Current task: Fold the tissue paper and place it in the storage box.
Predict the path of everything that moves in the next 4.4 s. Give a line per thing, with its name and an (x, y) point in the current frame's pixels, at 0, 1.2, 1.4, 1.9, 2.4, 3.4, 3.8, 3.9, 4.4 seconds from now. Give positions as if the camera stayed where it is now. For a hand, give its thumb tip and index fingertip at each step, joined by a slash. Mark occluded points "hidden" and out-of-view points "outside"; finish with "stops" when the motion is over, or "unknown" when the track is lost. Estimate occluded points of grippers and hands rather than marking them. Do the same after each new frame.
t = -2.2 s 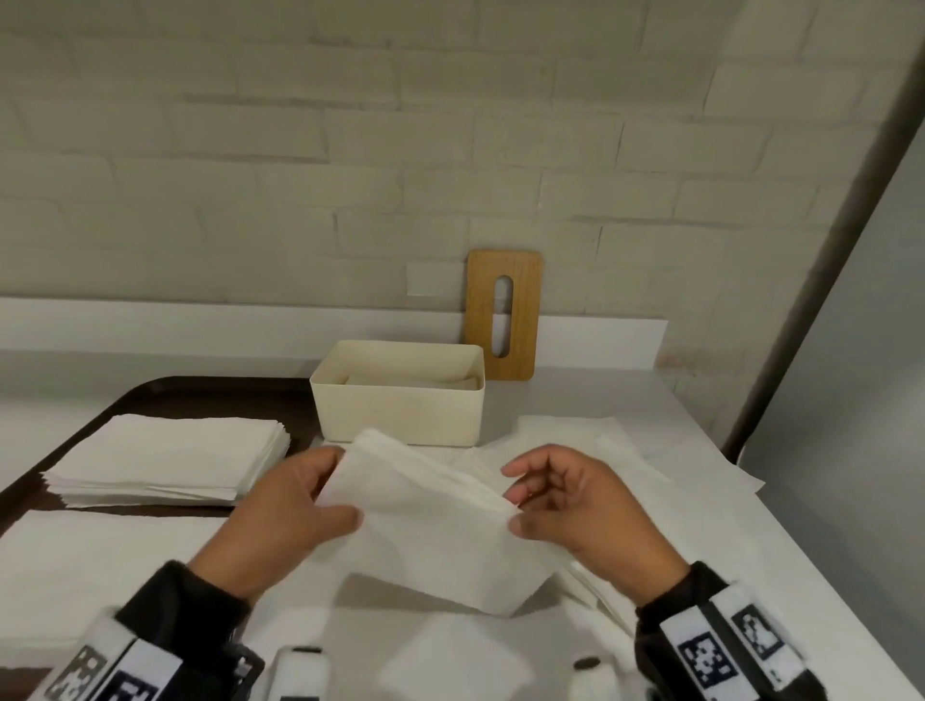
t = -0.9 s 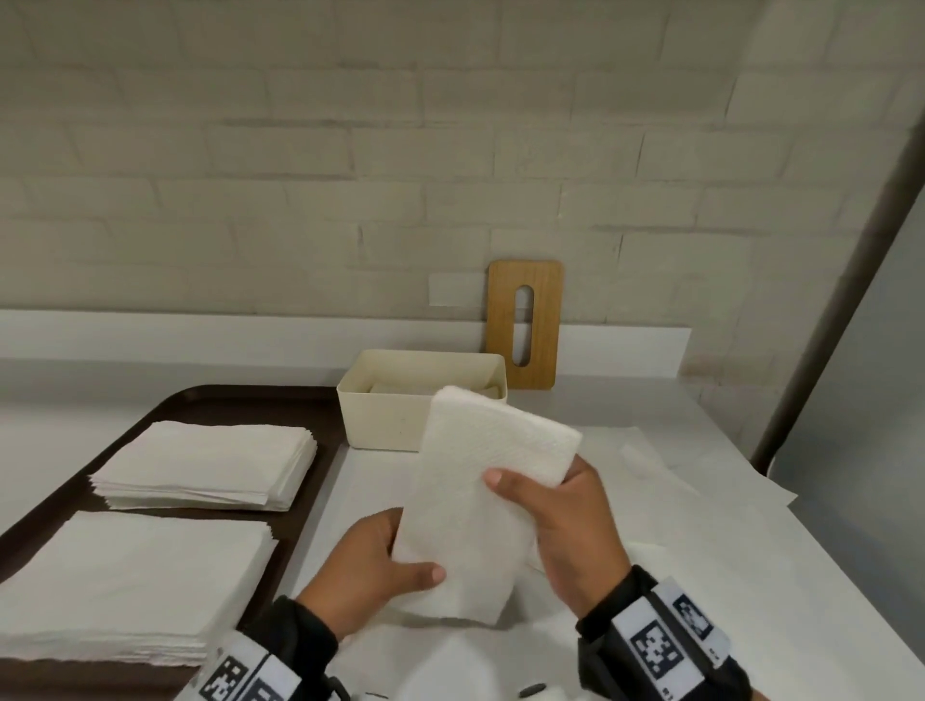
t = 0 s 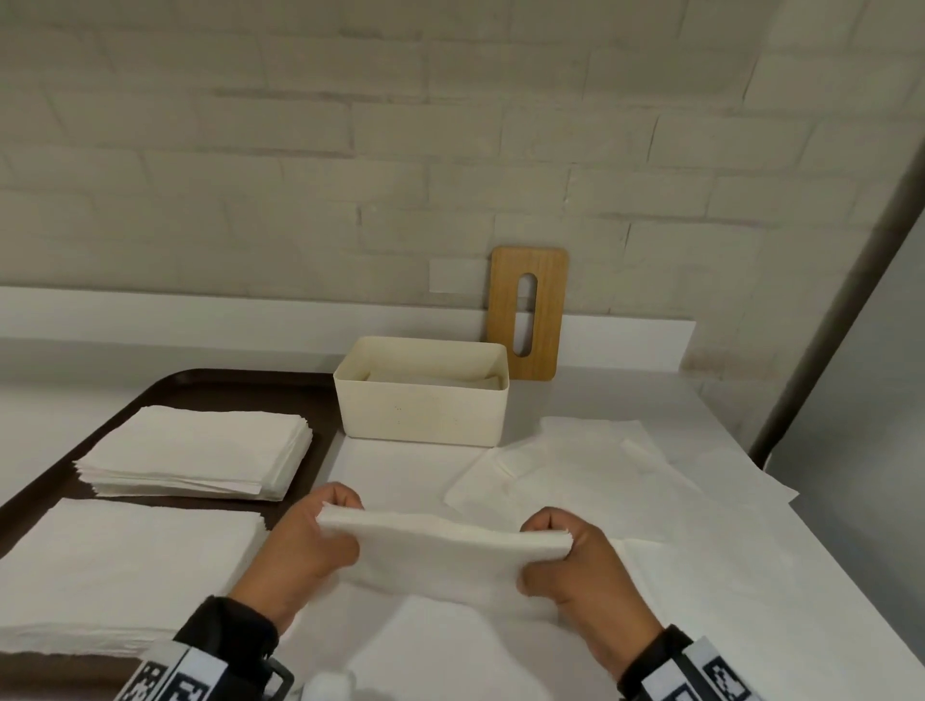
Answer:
white tissue paper stack: (445, 556) (431, 378) stops
white tissue paper stack: hidden hidden hidden (697, 557) (697, 557) (683, 560) (754, 526) (752, 506) (589, 490)
left hand: (350, 558)/(357, 528) (378, 374)/(371, 385) (391, 376)/(374, 379) (575, 427)/(568, 431) (703, 571)/(688, 572) (679, 575)/(646, 534) (711, 497)/(623, 471) (705, 469)/(669, 465) (553, 447)/(576, 451)
right hand: (527, 593)/(530, 563) (489, 379)/(482, 385) (488, 375)/(492, 374) (688, 400)/(690, 396) (771, 604)/(795, 585) (689, 559)/(703, 556) (787, 537)/(745, 495) (782, 518)/(750, 481) (623, 475)/(609, 477)

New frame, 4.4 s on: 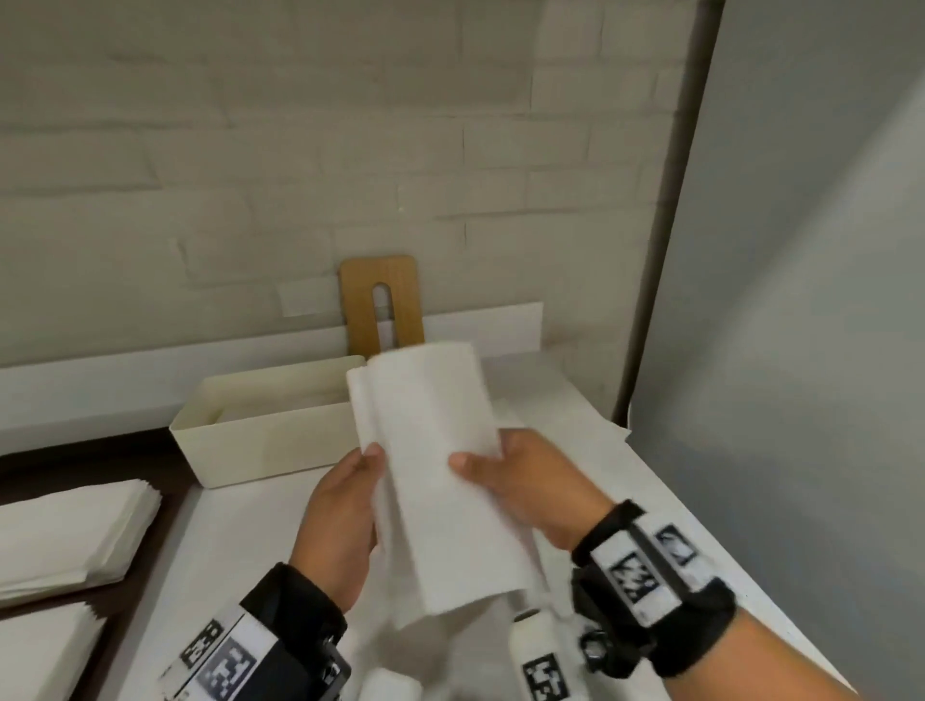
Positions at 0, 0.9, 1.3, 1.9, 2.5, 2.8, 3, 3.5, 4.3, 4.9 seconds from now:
white tissue paper stack: (441, 477) (380, 572) (381, 526) (335, 497) (372, 457) (348, 494) (351, 553) (351, 559) (325, 543) (325, 507)
left hand: (386, 445)/(417, 443) (342, 536)/(355, 519) (316, 516)/(342, 516) (317, 466)/(312, 440) (351, 564)/(331, 517) (240, 542)/(240, 509) (268, 570)/(263, 543) (265, 578)/(264, 559) (311, 536)/(302, 480) (230, 555)/(218, 525)
right hand: (450, 455)/(444, 460) (472, 428)/(488, 436) (389, 438)/(381, 438) (328, 467)/(325, 437) (365, 446)/(376, 417) (414, 510)/(419, 462) (405, 570)/(408, 525) (426, 568)/(423, 522) (312, 525)/(316, 484) (411, 498)/(414, 465)

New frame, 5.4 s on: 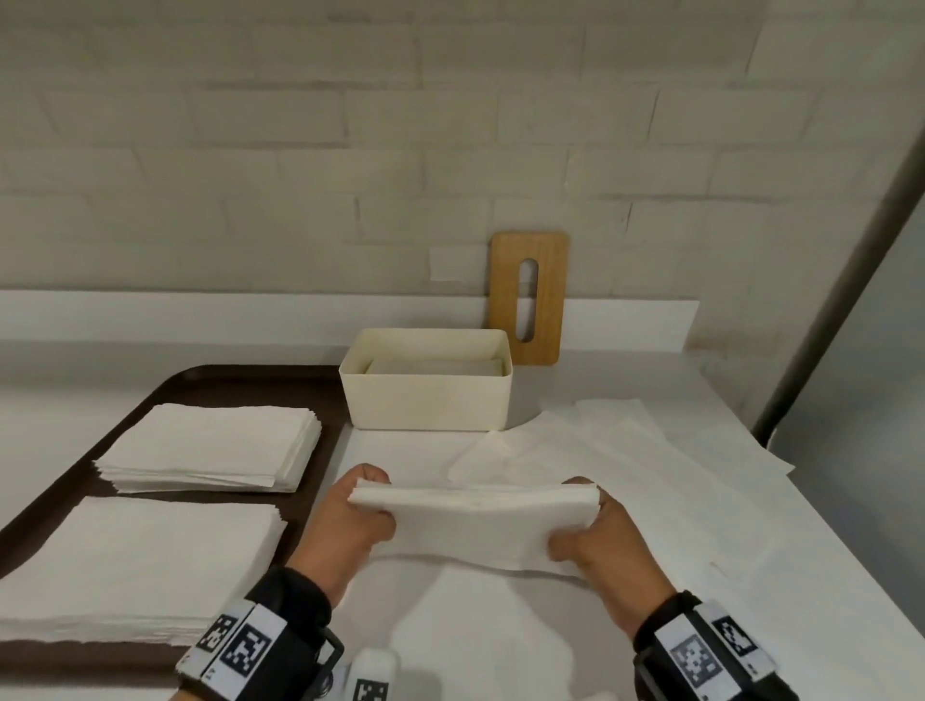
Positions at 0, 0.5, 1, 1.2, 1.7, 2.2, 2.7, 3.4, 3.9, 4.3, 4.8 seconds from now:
white tissue paper stack: (474, 525) (458, 529) (390, 494) (394, 512) (446, 441) (436, 533) (432, 519) (440, 532) (432, 264) (430, 336) (431, 361)
left hand: (387, 535)/(385, 508) (407, 536)/(395, 516) (407, 473)/(390, 425) (420, 501)/(422, 446) (424, 526)/(419, 491) (389, 528)/(384, 517) (389, 526)/(372, 514) (375, 537)/(388, 516) (372, 292)/(347, 279) (361, 352)/(378, 348) (407, 354)/(371, 355)
right hand: (556, 557)/(552, 517) (545, 562)/(547, 515) (440, 467)/(434, 445) (431, 490)/(445, 435) (485, 446)/(499, 403) (531, 573)/(529, 547) (532, 558)/(542, 531) (536, 566)/(530, 543) (541, 289)/(573, 273) (488, 347)/(476, 350) (486, 360)/(488, 368)

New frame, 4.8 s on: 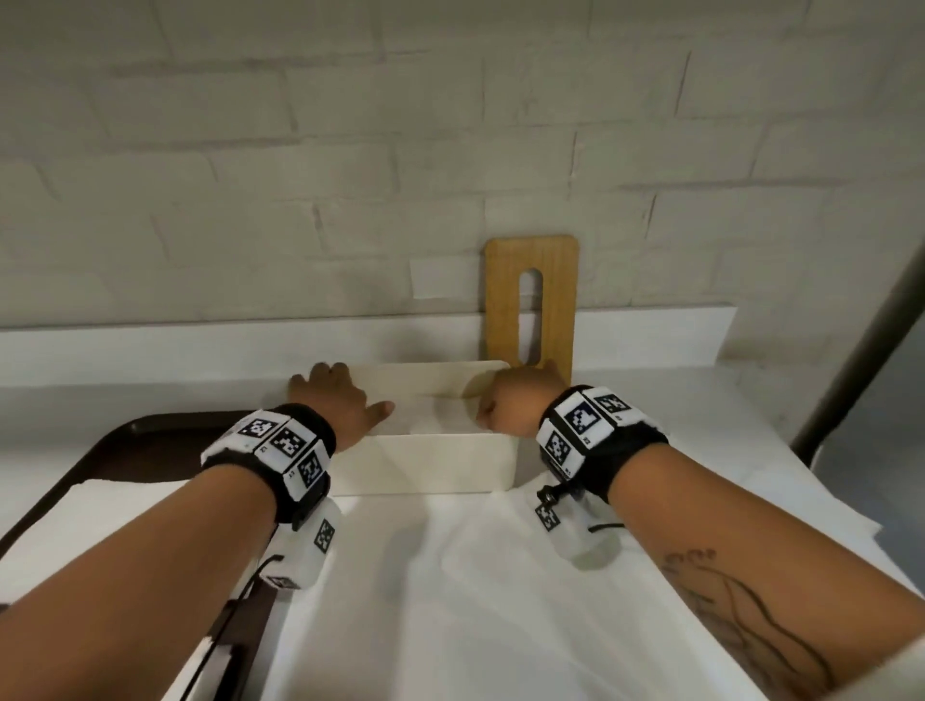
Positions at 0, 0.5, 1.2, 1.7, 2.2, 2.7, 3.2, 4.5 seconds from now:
white tissue paper stack: (520, 571) (520, 571) (615, 587) (626, 695) (514, 617) (469, 691) (465, 655) (467, 658)
left hand: (388, 400)/(345, 400) (544, 536)/(529, 555) (600, 609)/(580, 607) (615, 638)/(603, 544) (491, 536)/(502, 488) (455, 658)/(448, 557) (425, 546)/(402, 422) (444, 589)/(435, 508)
right hand: (486, 404)/(489, 409) (648, 554)/(660, 506) (633, 575)/(641, 546) (629, 622)/(613, 514) (546, 539)/(540, 470) (501, 602)/(496, 569) (497, 589)/(490, 475) (465, 606)/(477, 499)

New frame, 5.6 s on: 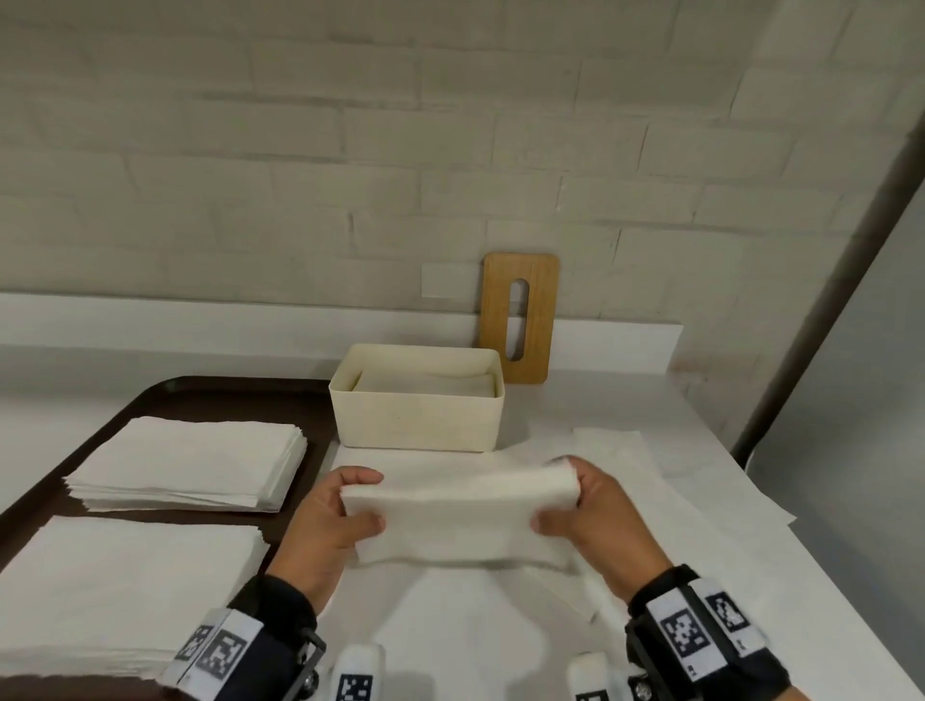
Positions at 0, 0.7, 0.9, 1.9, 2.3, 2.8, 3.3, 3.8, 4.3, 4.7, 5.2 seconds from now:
white tissue paper stack: (460, 513) (463, 520) (472, 525) (456, 479) (450, 486) (481, 475) (469, 545) (450, 539) (459, 540) (461, 539) (458, 506)
left hand: (394, 524)/(382, 484) (406, 521)/(401, 490) (414, 495)/(419, 460) (443, 467)/(437, 427) (445, 487)/(434, 443) (441, 559)/(438, 521) (400, 549)/(402, 524) (380, 541)/(380, 516) (387, 552)/(387, 537) (397, 541)/(389, 534) (463, 515)/(436, 437)
right hand: (529, 526)/(530, 483) (528, 537)/(534, 502) (514, 528)/(502, 471) (457, 454)/(467, 419) (455, 479)/(458, 448) (490, 453)/(508, 423) (528, 563)/(531, 527) (502, 561)/(513, 517) (517, 563)/(528, 537) (522, 564)/(538, 495) (468, 498)/(467, 463)

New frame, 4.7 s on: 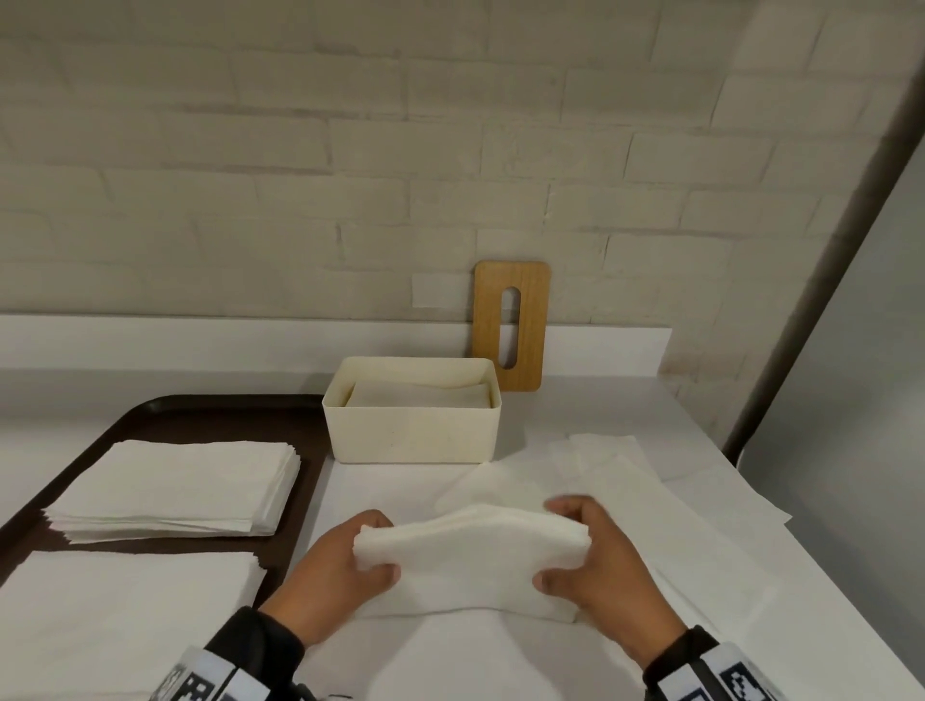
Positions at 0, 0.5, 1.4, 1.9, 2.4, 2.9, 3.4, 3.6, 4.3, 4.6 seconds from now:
white tissue paper stack: (471, 561) (475, 533) (470, 534) (462, 562) (448, 371) (421, 375) (438, 386) stops
white tissue paper stack: (499, 489) (499, 489) (499, 489) (499, 489) (499, 489) (499, 489) (499, 489) (499, 489) (525, 511) (521, 480)
left hand: (400, 561)/(393, 555) (472, 535)/(438, 453) (389, 554)/(382, 548) (376, 579)/(379, 548) (358, 378)/(333, 345) (357, 382)/(370, 371) (383, 376)/(383, 372) (437, 416)/(438, 419) (486, 508)/(489, 469) (498, 459)/(487, 421)
right hand: (529, 578)/(542, 507) (474, 515)/(471, 480) (536, 537)/(538, 510) (534, 586)/(543, 575) (534, 377)/(575, 366) (486, 375)/(475, 375) (510, 372)/(498, 378) (539, 473)/(547, 454) (518, 518)/(512, 480) (518, 449)/(522, 409)

